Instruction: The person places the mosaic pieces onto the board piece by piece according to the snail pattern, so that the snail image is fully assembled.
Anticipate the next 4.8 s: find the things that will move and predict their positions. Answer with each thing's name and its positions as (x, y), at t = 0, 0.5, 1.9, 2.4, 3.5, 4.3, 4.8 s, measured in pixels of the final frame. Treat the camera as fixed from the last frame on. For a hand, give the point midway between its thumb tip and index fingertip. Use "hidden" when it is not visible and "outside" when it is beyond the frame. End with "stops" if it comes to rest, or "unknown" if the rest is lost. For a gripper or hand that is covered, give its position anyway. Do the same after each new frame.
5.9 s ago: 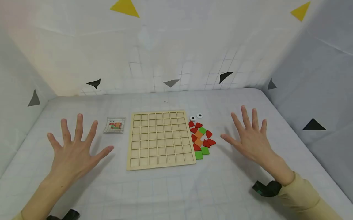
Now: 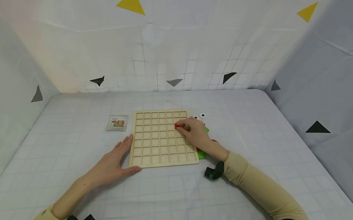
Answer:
orange square tile: (201, 134) (201, 134) (202, 132) (203, 131) (193, 130) (172, 127) (170, 127)
right hand: (180, 127) (197, 120) (207, 134) (209, 131) (198, 131) (176, 128) (175, 126)

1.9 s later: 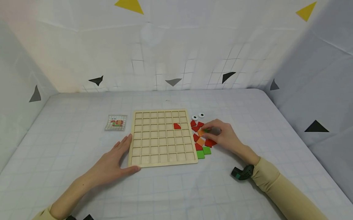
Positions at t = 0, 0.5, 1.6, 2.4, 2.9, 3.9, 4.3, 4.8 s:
orange square tile: (201, 132) (202, 130) (192, 129) (171, 127) stops
right hand: (206, 134) (208, 131) (197, 130) (175, 127) (174, 126) (174, 126) (191, 112) (206, 122)

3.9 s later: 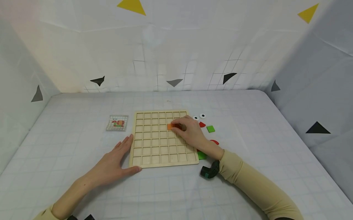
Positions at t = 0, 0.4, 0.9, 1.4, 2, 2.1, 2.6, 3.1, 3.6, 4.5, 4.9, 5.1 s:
red quarter-circle tile: (202, 125) (202, 125) (202, 125) (201, 124) (201, 125) (201, 125) (202, 124) (188, 130) (180, 131) (178, 133) stops
right hand: (175, 126) (192, 113) (207, 123) (206, 124) (206, 126) (206, 126) (207, 124) (192, 130) (184, 131) stops

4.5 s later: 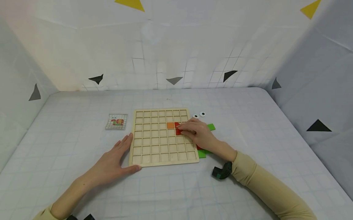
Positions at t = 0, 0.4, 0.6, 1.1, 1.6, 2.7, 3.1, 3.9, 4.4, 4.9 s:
orange square tile: (202, 141) (202, 141) (202, 141) (202, 141) (202, 141) (203, 137) (203, 135) (203, 129) (188, 132) (177, 131)
right hand: (183, 132) (184, 129) (184, 129) (194, 117) (206, 126) (207, 138) (207, 137) (209, 131) (194, 132) (182, 131)

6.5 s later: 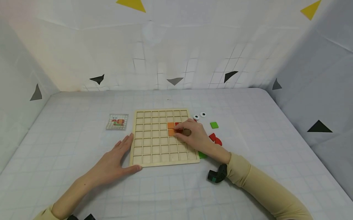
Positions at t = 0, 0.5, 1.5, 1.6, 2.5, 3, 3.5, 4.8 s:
red quarter-circle tile: (195, 123) (195, 123) (195, 123) (195, 123) (196, 123) (182, 126) (168, 127) (163, 126)
right hand: (178, 133) (199, 118) (199, 122) (199, 123) (201, 122) (188, 125) (173, 126) (169, 125)

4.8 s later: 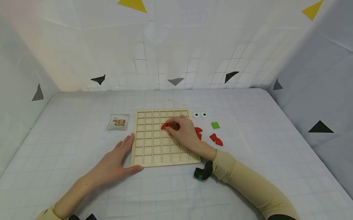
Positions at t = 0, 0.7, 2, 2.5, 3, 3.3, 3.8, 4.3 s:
right hand: (170, 125) (181, 111) (205, 129) (204, 131) stops

